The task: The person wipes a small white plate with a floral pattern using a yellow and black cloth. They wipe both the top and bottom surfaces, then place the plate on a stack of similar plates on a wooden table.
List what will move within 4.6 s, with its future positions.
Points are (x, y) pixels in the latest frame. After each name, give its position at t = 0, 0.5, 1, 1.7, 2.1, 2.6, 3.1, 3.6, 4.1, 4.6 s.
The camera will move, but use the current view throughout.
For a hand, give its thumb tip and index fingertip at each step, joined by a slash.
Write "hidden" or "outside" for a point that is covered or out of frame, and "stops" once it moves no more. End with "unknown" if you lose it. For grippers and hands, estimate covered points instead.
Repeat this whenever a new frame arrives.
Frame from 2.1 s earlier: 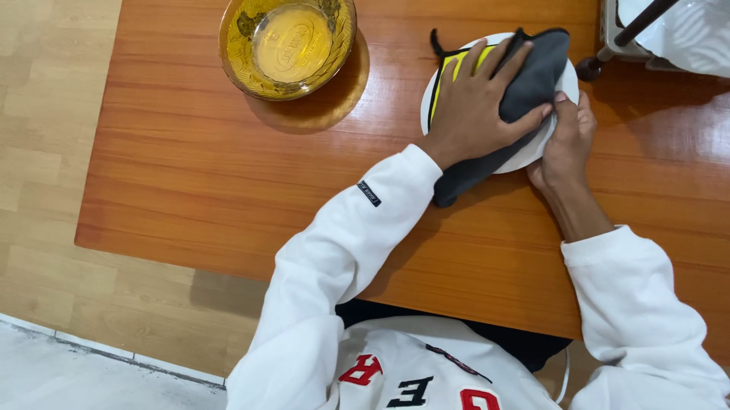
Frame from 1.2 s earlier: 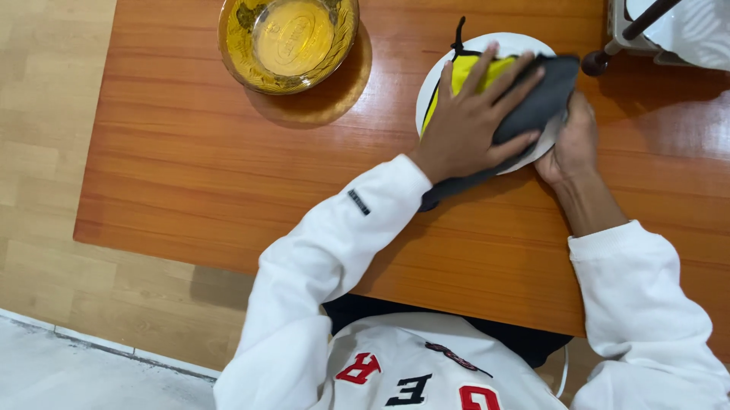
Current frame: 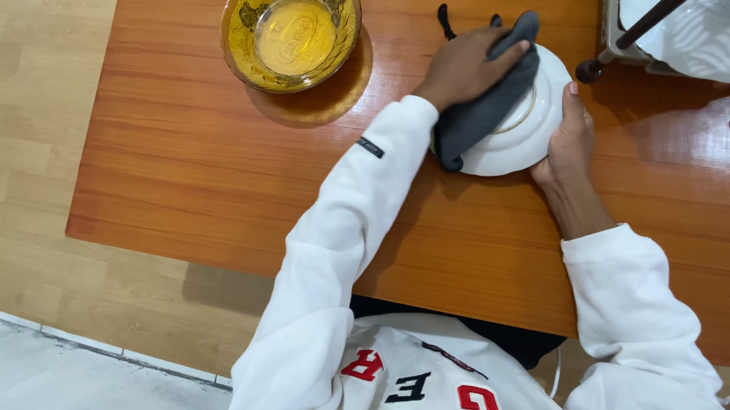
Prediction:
small white floral plate: (502, 107) (512, 88) (511, 99) (479, 130) (494, 106) (514, 94) (518, 83) (508, 103) (495, 117) (504, 101)
yellow and black cloth: (486, 93) (474, 105) (464, 126) (455, 122) (465, 112) (486, 116) (478, 116) (456, 131) (453, 131) (480, 119)
left hand: (523, 49)/(508, 34) (441, 49)/(439, 59) (463, 78)/(453, 82) (461, 61)/(462, 72) (459, 60)/(453, 86) (485, 82)/(475, 110) (482, 96)/(472, 70) (470, 117)/(468, 89) (465, 105)/(468, 86) (475, 75)/(472, 65)
right hand: (575, 89)/(547, 82) (579, 83)/(581, 54) (581, 79)/(581, 56) (554, 85)/(540, 64) (557, 80)/(559, 56) (585, 74)/(580, 55) (594, 78)/(570, 59) (576, 76)/(560, 70) (564, 79)/(549, 66) (576, 79)/(555, 63)

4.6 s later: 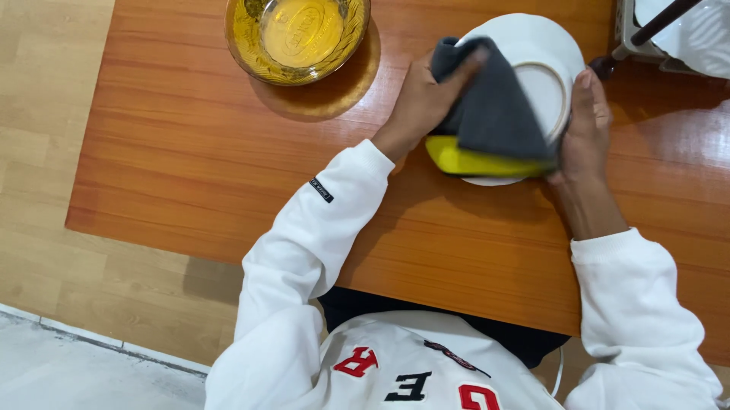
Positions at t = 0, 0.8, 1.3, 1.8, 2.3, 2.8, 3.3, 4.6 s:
small white floral plate: (512, 99) (527, 77) (512, 110) (500, 115) (498, 115) (503, 111) (504, 110) (529, 97)
yellow and black cloth: (488, 117) (514, 105) (473, 141) (461, 136) (448, 147) (458, 120) (471, 97) (483, 109)
left hand: (485, 72)/(480, 62) (470, 88)/(469, 58) (478, 108)/(481, 65) (495, 92)/(464, 52) (505, 114)/(465, 42) (482, 78)/(492, 70) (524, 109)/(523, 39) (505, 43)/(502, 9)
right hand: (587, 78)/(564, 62) (594, 76)/(572, 58) (594, 76)/(559, 72) (562, 87)/(550, 78) (560, 88)/(550, 79) (569, 85)/(556, 79) (572, 86)/(559, 82) (587, 94)/(582, 82)

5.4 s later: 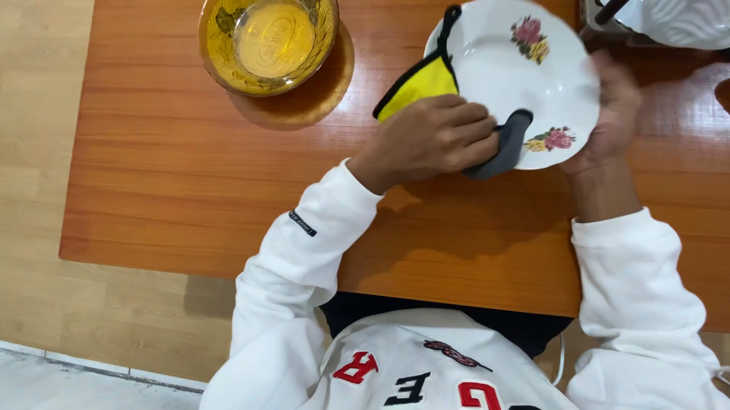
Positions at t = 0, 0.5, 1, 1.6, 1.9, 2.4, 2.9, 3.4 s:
small white floral plate: (512, 83) (487, 98) (470, 98) (473, 98) (495, 89) (483, 95) (482, 94) (478, 89)
yellow and black cloth: (447, 108) (443, 120) (464, 111) (473, 72) (455, 117) (427, 92) (460, 90) (498, 104)
left hand: (491, 138)/(486, 137) (475, 95)/(481, 65) (503, 159)/(509, 98) (510, 107)/(518, 44) (495, 153)/(492, 94) (482, 102)/(460, 39) (501, 100)/(484, 58) (527, 148)/(528, 83)
right hand: (616, 67)/(561, 39) (553, 79)/(523, 74) (543, 88)/(514, 86) (553, 88)/(518, 66) (574, 90)/(536, 65) (575, 89)/(531, 58) (573, 87)/(527, 59) (566, 90)/(531, 59)

